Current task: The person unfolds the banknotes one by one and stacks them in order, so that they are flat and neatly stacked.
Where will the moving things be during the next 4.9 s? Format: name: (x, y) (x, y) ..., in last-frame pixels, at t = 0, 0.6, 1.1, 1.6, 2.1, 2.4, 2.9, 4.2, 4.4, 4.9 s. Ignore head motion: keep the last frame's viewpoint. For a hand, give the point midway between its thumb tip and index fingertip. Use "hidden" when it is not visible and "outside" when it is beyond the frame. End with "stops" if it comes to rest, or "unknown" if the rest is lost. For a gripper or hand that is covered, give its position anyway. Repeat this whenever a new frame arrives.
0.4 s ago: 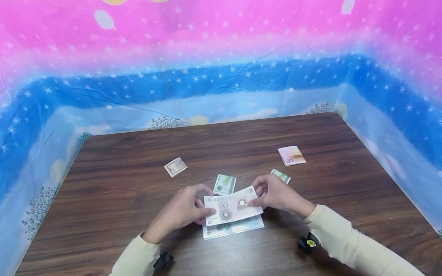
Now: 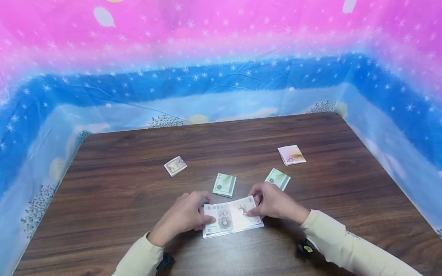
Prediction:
pinkish 20 banknote: (291, 155) (291, 155) (291, 155) (289, 154) (289, 155) (288, 154) (286, 153) (231, 179) stops
left hand: (210, 209) (209, 209) (205, 193) (203, 191) (204, 191) (204, 191) (204, 188) (217, 179) (217, 178) (221, 175)
right hand: (245, 205) (245, 200) (261, 177) (287, 158) (287, 158) (287, 157) (290, 152) (240, 178) (238, 180) (228, 180)

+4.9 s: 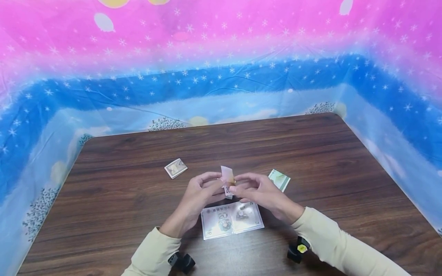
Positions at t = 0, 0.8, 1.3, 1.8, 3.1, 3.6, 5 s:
pinkish 20 banknote: (228, 180) (227, 181) (228, 181) (228, 188) (232, 218) stops
left hand: (221, 177) (218, 176) (206, 180) (201, 187) (206, 211) (211, 194) (221, 201)
right hand: (228, 182) (229, 183) (241, 179) (245, 182) (248, 202) (242, 187) (233, 177)

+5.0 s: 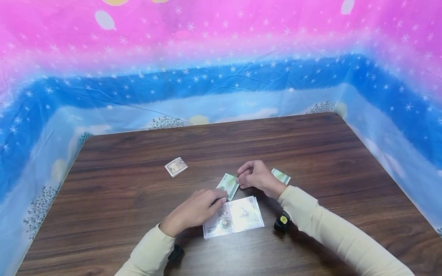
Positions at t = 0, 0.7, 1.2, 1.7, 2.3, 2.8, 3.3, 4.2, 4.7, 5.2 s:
green 2 banknote: (228, 186) (228, 172) (222, 172) (222, 174) (223, 172) (226, 178) (228, 180) (231, 207) (231, 214) (231, 215)
left hand: (221, 199) (212, 180) (212, 174) (214, 171) (219, 173) (212, 174) (207, 178) (211, 204) (211, 211) (211, 208)
right hand: (233, 176) (235, 167) (230, 171) (226, 175) (220, 178) (230, 176) (236, 177) (243, 196) (243, 203) (245, 199)

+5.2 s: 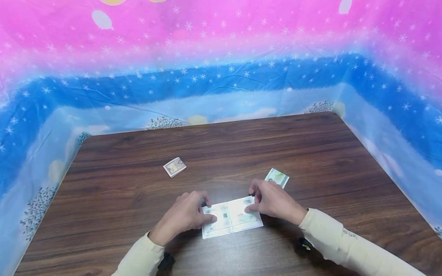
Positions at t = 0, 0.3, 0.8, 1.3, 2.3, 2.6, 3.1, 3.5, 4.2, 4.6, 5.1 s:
green 2 banknote: (277, 179) (277, 179) (275, 181) (276, 180) (240, 173) (228, 176) (226, 177) (224, 175) (222, 177) (225, 176) (227, 177)
left hand: (209, 208) (206, 197) (206, 194) (206, 193) (216, 180) (216, 178) (216, 176) (219, 174) (217, 174) (211, 175) (205, 177)
right hand: (244, 199) (257, 185) (272, 176) (275, 174) (245, 170) (234, 174) (230, 176) (222, 180) (224, 179) (233, 175) (238, 175)

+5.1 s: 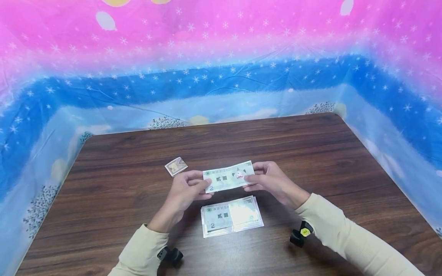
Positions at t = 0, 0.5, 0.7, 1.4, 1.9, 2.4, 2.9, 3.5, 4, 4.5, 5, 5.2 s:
green 2 banknote: (229, 176) (229, 186) (230, 195) (229, 212) stops
small brown banknote: (176, 166) (176, 166) (176, 166) (176, 166) (176, 166) (176, 166) (181, 167) (211, 173) (222, 175) (225, 177) (225, 174) (222, 177)
left hand: (206, 177) (206, 185) (208, 193) (209, 209) (209, 208) (188, 177) (184, 175) (209, 182) (218, 185) (221, 189) (211, 172) (211, 172)
right hand: (239, 175) (243, 178) (244, 186) (242, 201) (242, 198) (241, 186) (237, 174) (231, 170) (228, 171) stops

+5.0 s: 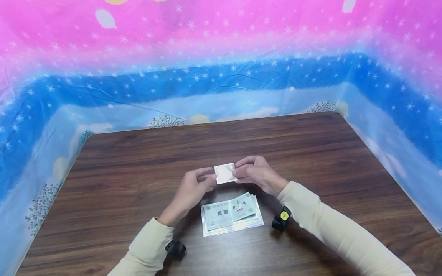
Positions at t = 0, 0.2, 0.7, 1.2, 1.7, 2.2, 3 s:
small brown banknote: (226, 173) (223, 175) (222, 172) (222, 175) (230, 178) (229, 193) (230, 212)
left hand: (211, 171) (211, 171) (216, 169) (215, 169) (210, 174) (210, 188) (213, 206)
right hand: (229, 169) (227, 172) (219, 174) (223, 174) (234, 175) (237, 183) (239, 202)

